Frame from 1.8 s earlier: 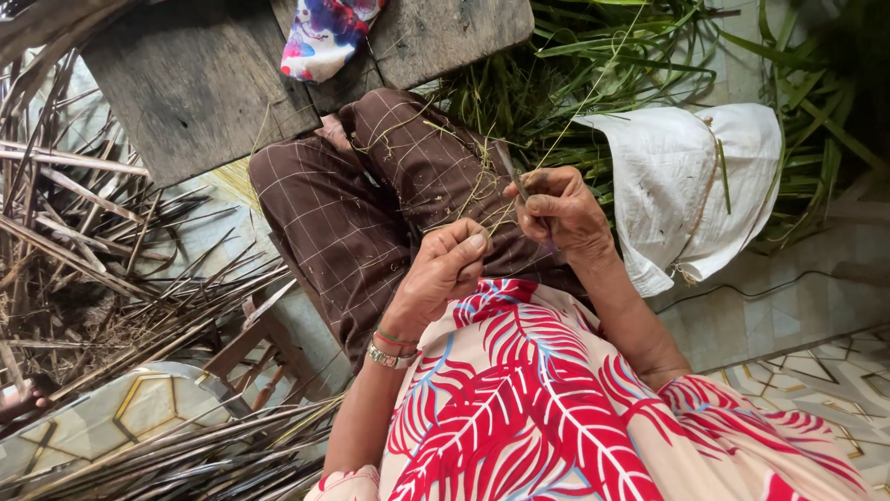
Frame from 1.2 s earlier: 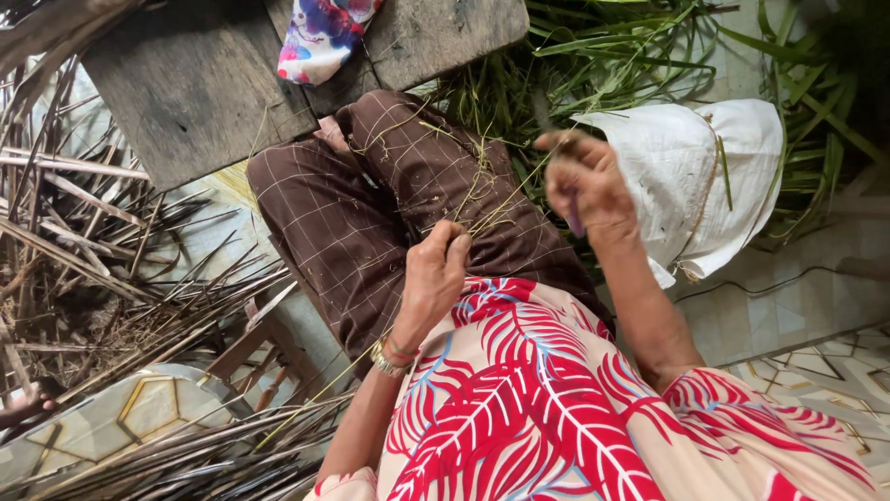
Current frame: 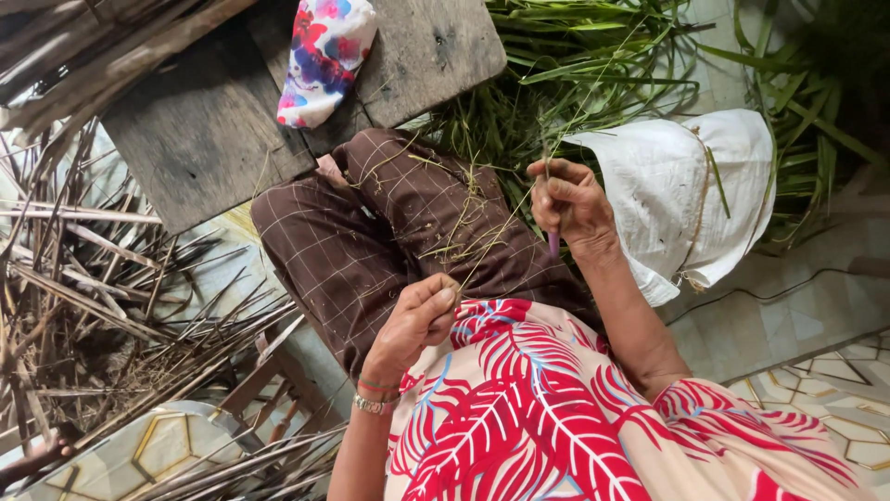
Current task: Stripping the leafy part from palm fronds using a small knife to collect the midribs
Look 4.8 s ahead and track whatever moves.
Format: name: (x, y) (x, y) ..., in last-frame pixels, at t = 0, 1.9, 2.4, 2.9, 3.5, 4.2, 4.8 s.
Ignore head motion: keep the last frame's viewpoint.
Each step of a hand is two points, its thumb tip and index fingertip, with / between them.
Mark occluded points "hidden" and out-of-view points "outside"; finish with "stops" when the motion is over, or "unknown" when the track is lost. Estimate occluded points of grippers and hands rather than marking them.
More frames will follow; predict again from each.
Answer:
small knife with purple handle: (548, 186) (492, 225) (453, 207) (450, 169) (461, 166) (502, 119) (475, 167)
thin yellow-green palm midrib: (480, 259) (29, 457) (195, 369) (308, 272) (384, 247) (392, 257) (393, 254)
left hand: (451, 289)/(456, 302) outside (69, 443)/(71, 436) (308, 237)/(304, 239) (438, 172)/(441, 172) (451, 175)/(452, 175) (448, 161)/(446, 165)
right hand: (550, 185)/(538, 166) (470, 202)/(445, 187) (426, 172)/(406, 168) (441, 159)/(430, 152) (459, 170)/(453, 155) (494, 106)/(493, 103) (471, 163)/(468, 147)

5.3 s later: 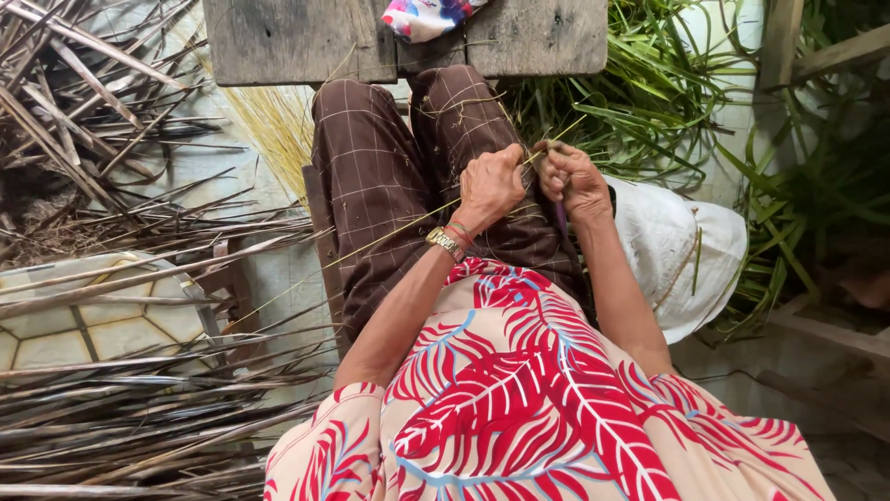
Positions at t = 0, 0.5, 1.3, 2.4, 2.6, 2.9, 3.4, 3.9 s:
small knife with purple handle: (552, 188) (581, 152) (548, 177) (619, 142) (592, 191) (549, 174) (635, 148) (547, 190)
right hand: (551, 151)/(549, 143) (586, 129)/(577, 124) (545, 165)/(545, 148) (620, 130)/(617, 119) (589, 154)/(589, 141) (551, 155)/(543, 144) (634, 126)/(628, 118) (544, 158)/(538, 148)

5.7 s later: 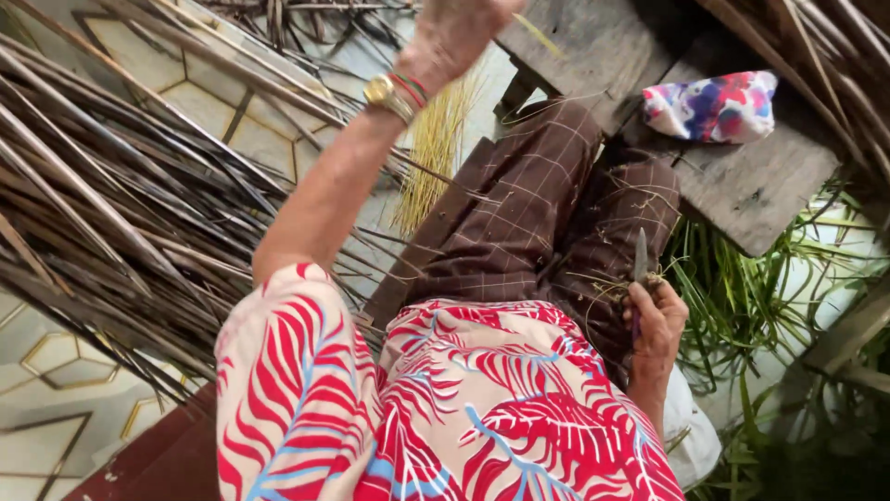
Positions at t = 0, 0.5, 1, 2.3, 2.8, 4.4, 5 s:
small knife with purple handle: (638, 278) (642, 279) (643, 282) (626, 273) (630, 258) (583, 319) (564, 317)
right hand: (636, 287)/(638, 281) (640, 289)/(641, 283) (639, 284)/(643, 285) (622, 284)/(623, 276) (628, 264)/(626, 259) (566, 326)/(570, 330) (562, 324)/(555, 321)

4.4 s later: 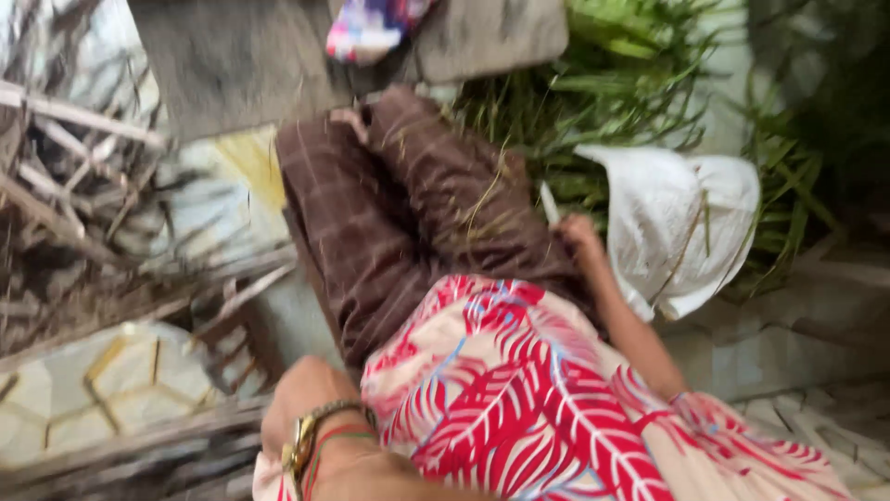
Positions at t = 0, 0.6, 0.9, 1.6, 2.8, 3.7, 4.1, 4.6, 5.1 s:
small knife with purple handle: (555, 218) (536, 243) (532, 253) (544, 263) (552, 271) (552, 208) (532, 191) (536, 195) (540, 195)
right hand: (550, 239)/(557, 235) (540, 250)/(534, 252) (534, 255)/(541, 267) (544, 261)/(538, 263) (545, 269)/(545, 274) (550, 206)/(539, 205) (544, 276)/(545, 239) (556, 247)/(543, 217) (541, 263)/(542, 241)

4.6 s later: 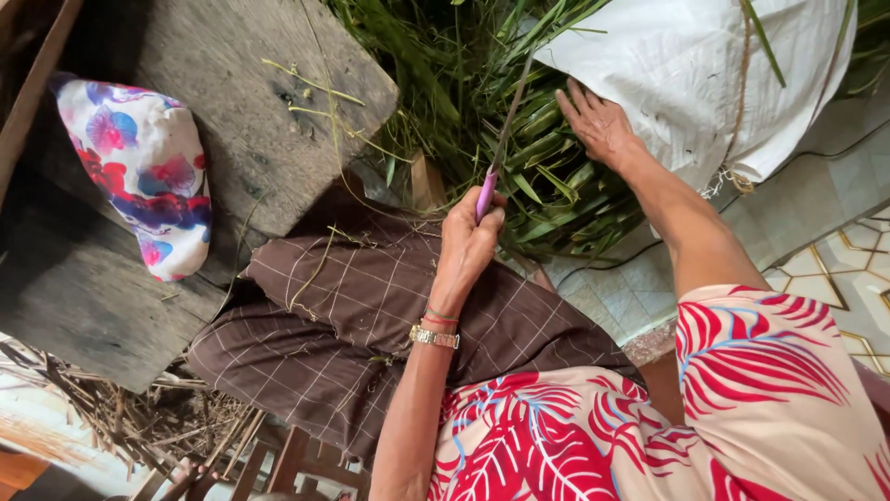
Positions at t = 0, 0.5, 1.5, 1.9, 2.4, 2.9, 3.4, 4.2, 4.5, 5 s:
small knife with purple handle: (502, 143) (506, 143) (503, 141) (506, 146) (503, 136) (503, 135) (505, 139) (515, 129) (522, 126) (517, 136)
left hand: (496, 216)/(505, 207) (498, 211)/(506, 201) (497, 205)/(504, 196) (500, 203)/(506, 196) (501, 198)/(507, 191) (506, 195)/(509, 193) (504, 197)/(506, 195) (510, 190)/(515, 186) (518, 186)/(522, 184) (515, 199)/(519, 199)
right hand: (594, 121)/(559, 89) (586, 142)/(574, 116) (581, 144)/(565, 120) (578, 131)/(572, 122) (572, 153)/(573, 154) (541, 183)/(535, 157) (572, 141)/(598, 153) (548, 116)/(598, 159) (560, 141)/(596, 157) (586, 169)/(600, 170)

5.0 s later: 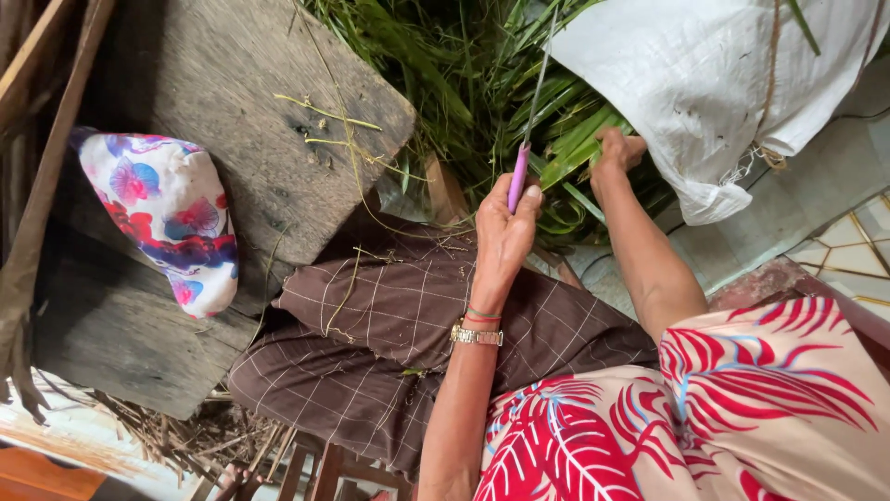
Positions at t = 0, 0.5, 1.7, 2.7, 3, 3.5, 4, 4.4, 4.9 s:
small knife with purple handle: (531, 125) (565, 117) (681, 100) (559, 284) (500, 378) (387, 496) outside (255, 499) (239, 432)
bunch of green palm leaflets: (591, 139) (617, 173) (701, 158) outside outside outside outside (319, 481) (223, 330)
left hand: (535, 192)/(539, 192) (559, 180)/(559, 172) (613, 132)/(612, 137) (473, 335)/(472, 329) (404, 449)/(405, 439) outside outside outside (271, 464)/(261, 448)
right hand: (608, 143)/(623, 143) (600, 166)/(610, 161) (628, 104)/(624, 96) (502, 216)/(477, 215) (437, 275)/(429, 265) (348, 350)/(347, 332) outside (273, 469)/(275, 466) (280, 471)/(252, 447)

